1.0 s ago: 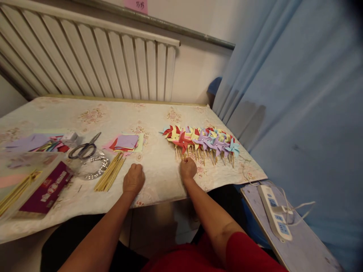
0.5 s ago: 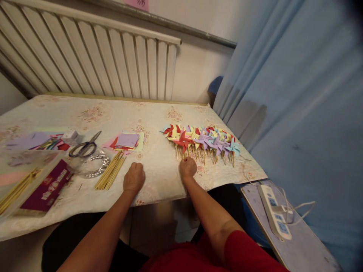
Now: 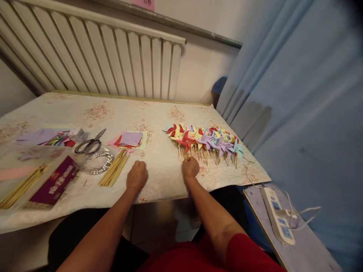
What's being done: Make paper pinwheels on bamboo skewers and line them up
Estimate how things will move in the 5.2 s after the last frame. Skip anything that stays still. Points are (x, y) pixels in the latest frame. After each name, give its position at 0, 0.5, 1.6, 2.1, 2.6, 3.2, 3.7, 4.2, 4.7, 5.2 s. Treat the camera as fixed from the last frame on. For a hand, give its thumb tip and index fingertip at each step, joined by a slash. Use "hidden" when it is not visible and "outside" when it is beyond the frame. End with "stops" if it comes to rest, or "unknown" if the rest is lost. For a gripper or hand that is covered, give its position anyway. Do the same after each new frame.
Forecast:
purple paper square with diagonal cuts: (131, 138) (131, 138) (131, 138) (131, 140) (130, 139) (135, 133) (138, 130) (138, 131) (132, 151) (136, 154)
left hand: (145, 167)/(145, 167) (144, 169)/(145, 170) (144, 165)/(147, 167) (144, 165)/(147, 167) (143, 165)/(147, 167) (143, 165)/(147, 167) (142, 160)/(142, 151) (137, 153)/(140, 151) (131, 151)/(136, 146) (136, 152)/(141, 153)
right hand: (188, 160)/(187, 161) (178, 164)/(178, 168) (141, 147)/(136, 140) (141, 144)/(137, 141) (141, 138)/(139, 140) (144, 130)/(145, 132) (145, 128)/(146, 130) (146, 130)/(150, 131) (143, 149)/(147, 150) (147, 144)/(146, 151)

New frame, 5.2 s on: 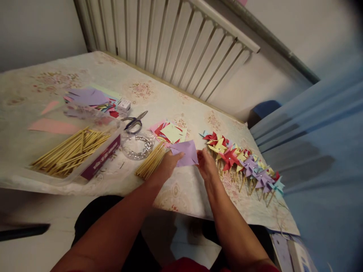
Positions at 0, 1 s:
purple paper square with diagonal cuts: (185, 153) (188, 161)
left hand: (187, 152)/(185, 152) (189, 162)/(185, 158)
right hand: (203, 148)/(195, 154) (190, 161)/(190, 159)

